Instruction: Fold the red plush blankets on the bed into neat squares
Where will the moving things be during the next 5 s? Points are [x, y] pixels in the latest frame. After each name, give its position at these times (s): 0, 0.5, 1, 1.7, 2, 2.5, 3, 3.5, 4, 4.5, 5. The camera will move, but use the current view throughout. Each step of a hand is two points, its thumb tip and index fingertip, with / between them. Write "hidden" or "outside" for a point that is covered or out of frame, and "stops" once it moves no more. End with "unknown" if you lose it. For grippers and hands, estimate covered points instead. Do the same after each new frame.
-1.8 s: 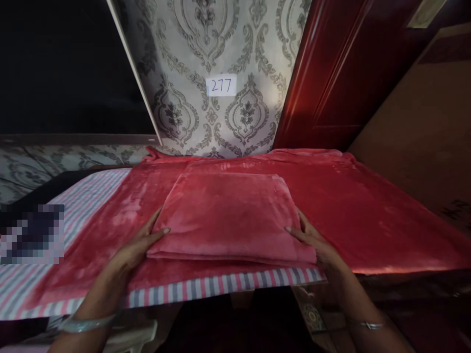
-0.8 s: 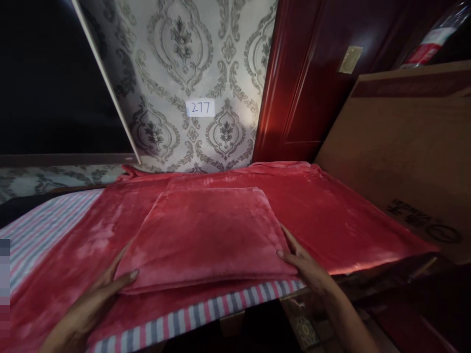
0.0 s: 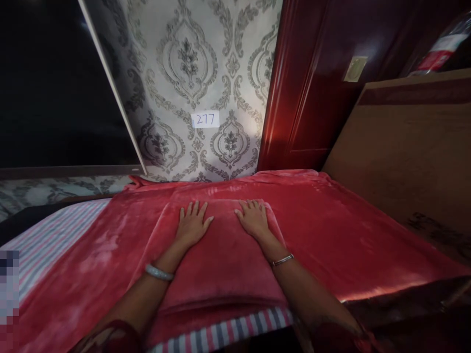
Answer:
left hand: [211, 218]/[206, 204] [210, 217]/[204, 204] [187, 219]/[181, 208] [211, 249]/[205, 227] [209, 248]/[204, 226] [207, 247]/[203, 226] [207, 248]/[203, 226] [207, 247]/[203, 226] [208, 247]/[204, 226] [208, 254]/[204, 231] [210, 284]/[210, 252]
right hand: [236, 211]/[240, 204] [237, 211]/[240, 205] [237, 211]/[240, 204] [219, 241]/[220, 222] [234, 252]/[233, 234] [268, 226]/[261, 216] [268, 220]/[263, 221] [273, 216]/[268, 214] [261, 235]/[257, 219] [241, 272]/[236, 247] [244, 274]/[239, 248]

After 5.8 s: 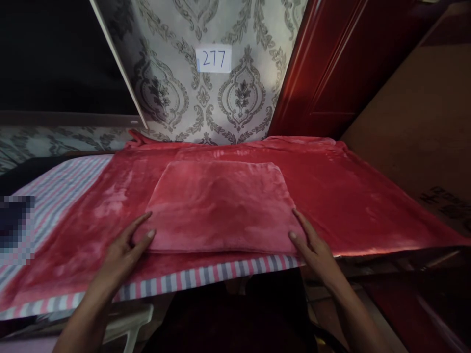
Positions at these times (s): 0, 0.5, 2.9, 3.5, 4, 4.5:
folded red plush blanket: [222, 206] [219, 203] [221, 224] [219, 224] [219, 227] [206, 220]
left hand: [154, 231]/[149, 215] [147, 249]/[135, 213] unknown
right hand: [292, 232]/[294, 210] [289, 251]/[295, 220] [279, 180]/[283, 172] [276, 187]/[277, 175] [242, 175]/[242, 153] [199, 177]/[199, 174]

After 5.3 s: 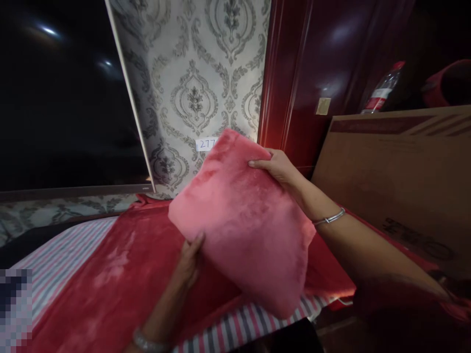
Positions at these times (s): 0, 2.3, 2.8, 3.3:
folded red plush blanket: [243, 218] [274, 217] outside hidden
right hand: [247, 165]/[250, 160] [298, 211]/[301, 191] unknown

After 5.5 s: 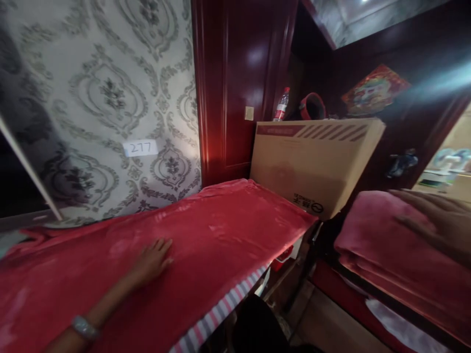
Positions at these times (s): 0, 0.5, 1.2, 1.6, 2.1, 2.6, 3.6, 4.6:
folded red plush blanket: [408, 245] [337, 228] hidden hidden hidden hidden hidden hidden
left hand: [172, 257]/[174, 241] [166, 274]/[167, 255] [155, 274]/[151, 257] [69, 296]/[50, 294] [109, 276]/[100, 263] [111, 268]/[109, 255] [38, 264]/[41, 264] [35, 271]/[26, 267]
right hand: [374, 219]/[365, 188] [209, 245]/[204, 228] [203, 239]/[202, 230] [204, 240]/[203, 231] [198, 236]/[197, 228] [166, 240]/[165, 233] stops

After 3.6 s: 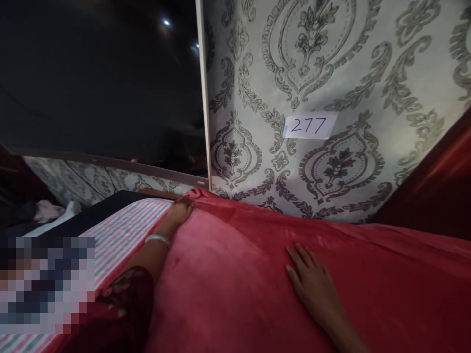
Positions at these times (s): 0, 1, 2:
left hand: [194, 205]/[196, 203] [191, 211]/[190, 202] [106, 322]/[114, 287]

